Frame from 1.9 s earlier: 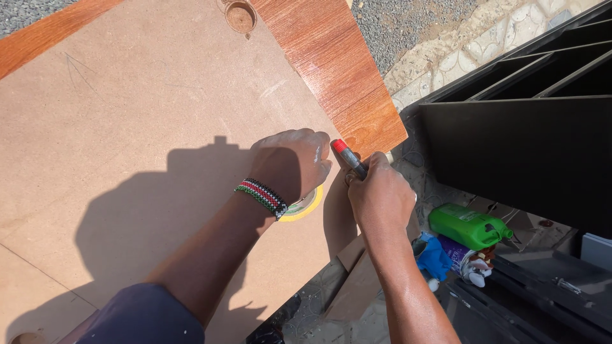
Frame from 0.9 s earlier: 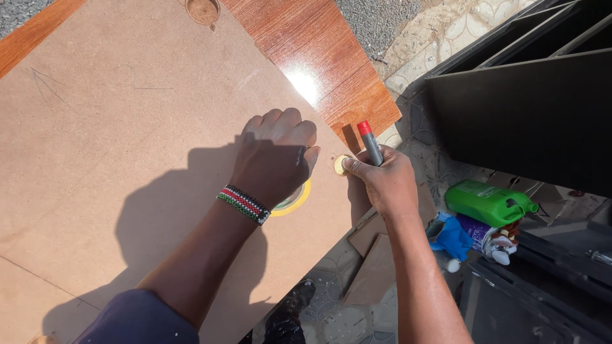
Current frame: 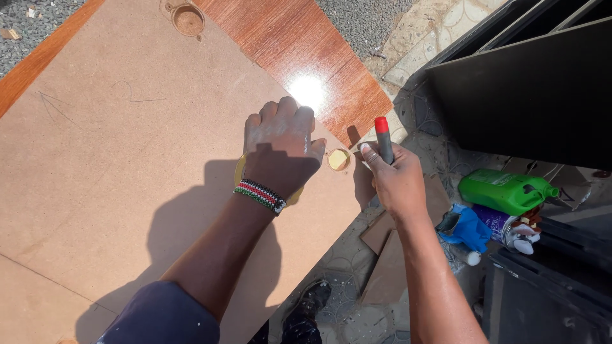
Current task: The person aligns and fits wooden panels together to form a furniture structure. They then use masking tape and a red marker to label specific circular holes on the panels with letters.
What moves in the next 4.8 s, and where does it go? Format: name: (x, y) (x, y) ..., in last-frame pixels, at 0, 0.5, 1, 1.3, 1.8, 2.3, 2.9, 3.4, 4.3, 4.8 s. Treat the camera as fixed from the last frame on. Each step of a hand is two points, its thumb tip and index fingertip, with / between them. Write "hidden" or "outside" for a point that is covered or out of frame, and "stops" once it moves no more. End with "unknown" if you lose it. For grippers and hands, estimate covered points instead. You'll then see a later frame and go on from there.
black marker with red end: (385, 146) (405, 155) (383, 175) (456, 161) (379, 173) (381, 170) (402, 170) (348, 166) (334, 213) (325, 216)
red marker cap: hidden (390, 194) (347, 197) (318, 226) hidden hidden (310, 135) (311, 164) hidden hidden
left hand: (323, 142)/(308, 130) (337, 154)/(335, 119) (340, 212)/(347, 207) (331, 193)/(339, 213) (329, 145)/(327, 126) (325, 140)/(324, 125) (304, 139)/(339, 108) (305, 169)/(315, 170) (308, 197)/(313, 184) (296, 200)/(309, 189)
right hand: (362, 151)/(361, 156) (403, 149)/(384, 155) (372, 168)/(370, 182) (460, 160)/(440, 151) (356, 164)/(358, 165) (356, 162)/(358, 161) (379, 164)/(391, 156) (354, 173)/(372, 149) (321, 214)/(318, 204) (318, 214)/(312, 207)

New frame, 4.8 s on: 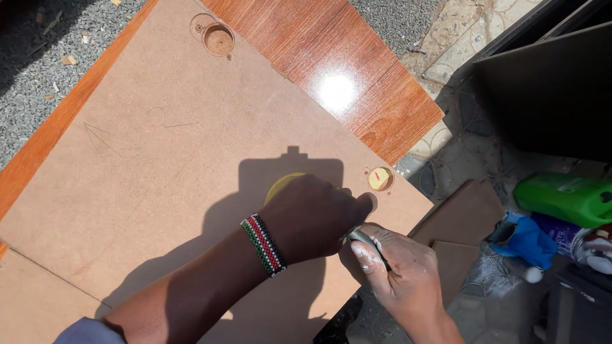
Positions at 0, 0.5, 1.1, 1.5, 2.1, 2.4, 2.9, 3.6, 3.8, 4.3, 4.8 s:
black marker with red end: (368, 244) (364, 240) (418, 242) (536, 213) (434, 189) (432, 185) (441, 186) (443, 188) (446, 192) (434, 192) (442, 190)
left hand: (335, 223)/(349, 211) (339, 226)/(352, 206) (383, 252)/(378, 227) (372, 222)/(383, 189) (356, 149)/(352, 113) (359, 146)/(354, 101) (363, 149)/(355, 102) (365, 152)/(355, 114) (370, 153)/(356, 113) (375, 160)/(354, 118) (369, 159)/(353, 120)
right hand: (361, 244)/(353, 233) (362, 238)/(349, 241) (398, 232)/(402, 245) (547, 192)/(522, 213) (407, 180)/(412, 178) (406, 178)/(411, 175) (417, 178)/(420, 173) (415, 180)/(418, 177) (416, 184)/(421, 178) (403, 184)/(407, 182) (412, 184)/(415, 181)

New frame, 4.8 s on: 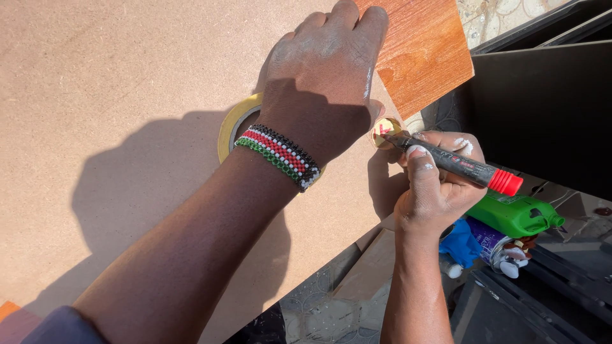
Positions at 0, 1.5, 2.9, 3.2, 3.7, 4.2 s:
black marker with red end: (453, 161) (289, 249) outside outside outside outside
yellow masking tape roll: (260, 140) (260, 140) outside outside outside outside
left hand: (369, 108)/(370, 41) (249, 249)/(246, 241) outside outside outside outside
right hand: (418, 148)/(420, 146) (326, 225)/(309, 231) outside outside outside outside

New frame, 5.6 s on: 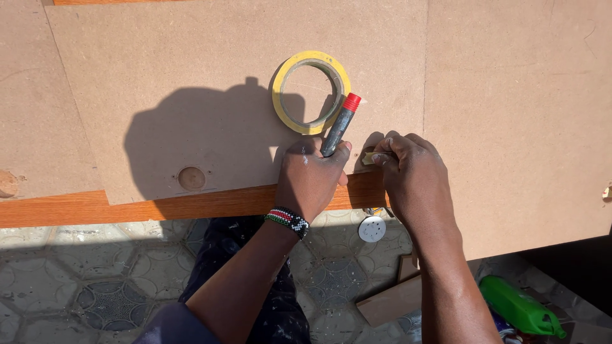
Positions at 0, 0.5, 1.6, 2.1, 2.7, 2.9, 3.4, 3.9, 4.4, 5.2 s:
black marker with red end: (338, 128) (340, 126) (335, 130) (332, 123) (332, 128) (338, 125) (338, 144) (367, 205) (425, 216) (407, 176)
left hand: (344, 148)/(344, 163) (346, 144)/(344, 166) (342, 146)/(341, 166) (341, 144)/(342, 161) (343, 143)/(344, 162) (342, 145)/(343, 164) (342, 157)/(338, 168) (341, 206)/(343, 200) (364, 253)/(352, 225) (351, 171)/(343, 178)
right hand: (379, 158)/(378, 159) (370, 160)/(373, 159) (367, 161)/(390, 151) (373, 164)/(384, 141) (372, 156)/(387, 143) (365, 158)/(390, 138) (370, 173)/(368, 161) (378, 198)/(372, 200) (431, 194)/(423, 207) (380, 165)/(382, 163)

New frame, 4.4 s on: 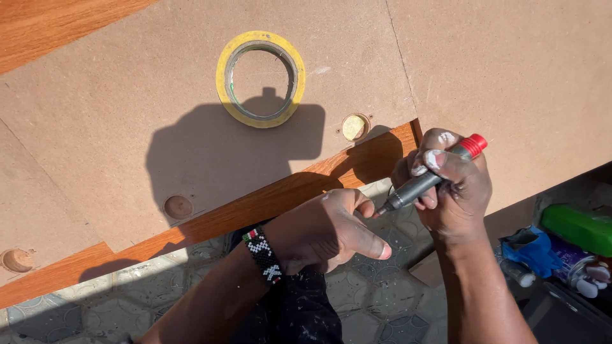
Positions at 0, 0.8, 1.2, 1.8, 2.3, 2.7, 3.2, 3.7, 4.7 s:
black marker with red end: (430, 178) (402, 137) (411, 135) (414, 132) (415, 130) (432, 144) (366, 177) (350, 198) (178, 201)
red marker cap: hidden hidden hidden hidden hidden (324, 172) hidden hidden (157, 168)
yellow masking tape roll: (260, 79) (260, 79) (260, 79) (260, 79) (260, 79) (260, 79) (260, 79) (260, 79) (45, 256)
left hand: (377, 233)/(359, 206) (340, 149)/(331, 159) (340, 151)/(332, 161) (340, 150)/(328, 166) (343, 150)/(329, 167) (346, 158)/(337, 143) (349, 175)/(338, 153) (333, 179)/(357, 155) (97, 287)/(78, 261)
right hand: (430, 151)/(426, 167) (368, 134)/(371, 130) (372, 134)/(375, 134) (380, 130)/(382, 130) (382, 129)/(383, 130) (395, 147)/(403, 138) (342, 195)/(361, 159) (360, 188)/(368, 220) (142, 216)/(148, 209)

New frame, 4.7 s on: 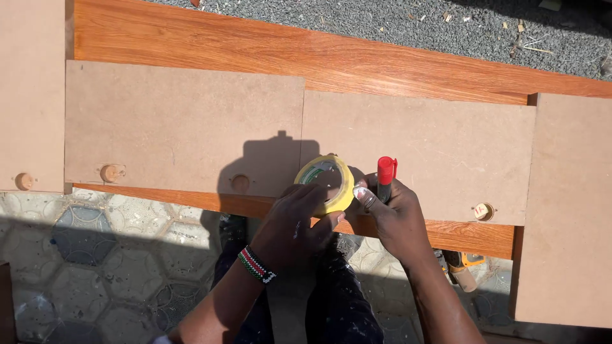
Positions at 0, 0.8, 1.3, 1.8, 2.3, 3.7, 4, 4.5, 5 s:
black marker with red end: (384, 193) (206, 186) (186, 190) (208, 193) (231, 195) (236, 220) (225, 224) (228, 229) (262, 244)
red marker cap: (386, 170) (207, 156) (194, 172) (216, 164) (247, 166) (251, 194) (229, 196) (223, 210) (274, 226)
yellow masking tape roll: (324, 184) (158, 156) (155, 152) (169, 159) (174, 167) (174, 199) (172, 199) (187, 220) (193, 222)
left hand: (343, 215)/(335, 196) (151, 191)/(146, 173) (147, 185)/(150, 168) (165, 191)/(171, 171) (158, 190)/(166, 171) (169, 213)/(176, 200) (162, 211)/(182, 206) (185, 220)/(199, 219) (206, 225)/(214, 229)
right hand: (355, 191)/(357, 189) (184, 175)/(191, 172) (176, 183)/(179, 178) (180, 178)/(198, 170) (203, 183)/(227, 172) (208, 212)/(218, 204) (201, 215)/(215, 204) (205, 218)/(210, 211) (235, 231)/(246, 229)

